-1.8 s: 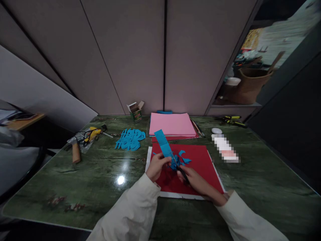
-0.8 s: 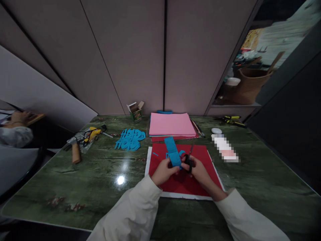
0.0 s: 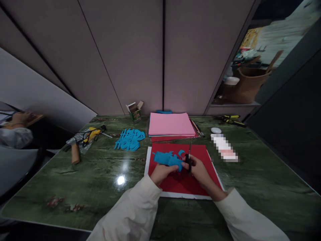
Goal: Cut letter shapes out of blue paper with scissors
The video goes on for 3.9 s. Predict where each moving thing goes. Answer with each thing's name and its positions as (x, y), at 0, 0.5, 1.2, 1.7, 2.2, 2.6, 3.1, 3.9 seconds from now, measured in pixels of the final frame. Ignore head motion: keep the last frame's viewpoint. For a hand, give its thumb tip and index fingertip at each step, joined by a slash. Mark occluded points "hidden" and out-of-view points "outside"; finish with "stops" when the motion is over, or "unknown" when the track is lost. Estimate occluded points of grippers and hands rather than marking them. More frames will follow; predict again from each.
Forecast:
folded blue paper strip: (168, 160) (168, 160) (169, 160) (170, 159) (152, 153) (155, 155) stops
black-handled scissors: (189, 159) (189, 160) (191, 159) (192, 158) (176, 172) stops
left hand: (179, 166)/(178, 161) (180, 170)/(179, 168) (181, 173)/(179, 160) (181, 170)/(180, 161) (165, 154)/(164, 153) (168, 156)/(167, 154) stops
right hand: (181, 164)/(184, 161) (182, 164)/(184, 161) (183, 163)/(185, 161) (184, 160)/(186, 159) (175, 172)/(172, 179) (174, 173)/(173, 180) (175, 172)/(175, 179) (176, 172)/(172, 174)

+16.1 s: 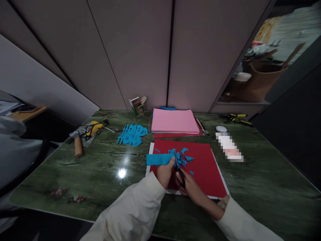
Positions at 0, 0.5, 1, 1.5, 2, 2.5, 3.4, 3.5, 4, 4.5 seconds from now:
folded blue paper strip: (160, 159) (160, 159) (160, 159) (161, 151) (160, 149) (161, 151) (162, 150) (162, 150) (162, 150) (165, 147)
black-handled scissors: (180, 171) (180, 171) (180, 171) (181, 167) (184, 168) (184, 171) (186, 172) (186, 172) (186, 172) (187, 168)
left hand: (174, 157)/(174, 160) (174, 157)/(174, 160) (174, 157)/(174, 159) (174, 155)/(172, 156) (174, 158)/(173, 156) (174, 162)/(176, 158) (174, 163)/(174, 159) (174, 163)/(174, 158) (174, 162)/(174, 159) (173, 155)/(172, 154)

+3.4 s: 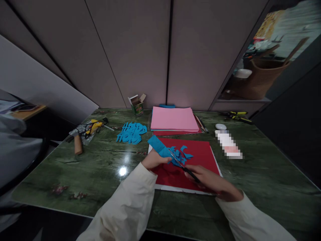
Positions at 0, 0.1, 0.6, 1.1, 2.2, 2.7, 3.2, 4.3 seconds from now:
folded blue paper strip: (160, 147) (160, 147) (161, 147) (164, 144) (166, 142) (166, 143) (168, 145) (168, 145)
left hand: (173, 160)/(173, 156) (173, 160)/(173, 156) (173, 159)/(172, 156) (172, 153)/(171, 151) (164, 144)/(163, 147) (164, 144)/(164, 147) (166, 146)/(164, 150) (167, 146)/(166, 149)
right hand: (185, 173)/(187, 178) (185, 173)/(187, 178) (185, 173)/(187, 178) (185, 169)/(185, 173) (188, 167)/(188, 174) (188, 168)/(189, 174) stops

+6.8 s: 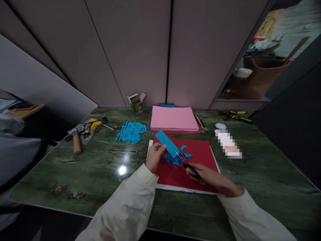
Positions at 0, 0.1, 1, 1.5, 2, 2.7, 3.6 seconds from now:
black-handled scissors: (186, 165) (186, 165) (186, 162) (185, 159) stops
left hand: (166, 145)/(165, 149) (167, 146)/(165, 150) (167, 145)/(167, 147) (169, 146)/(171, 148) stops
right hand: (186, 168)/(188, 175) (187, 168)/(189, 175) (188, 164)/(187, 171) (188, 161)/(185, 168) (185, 159)/(183, 166) stops

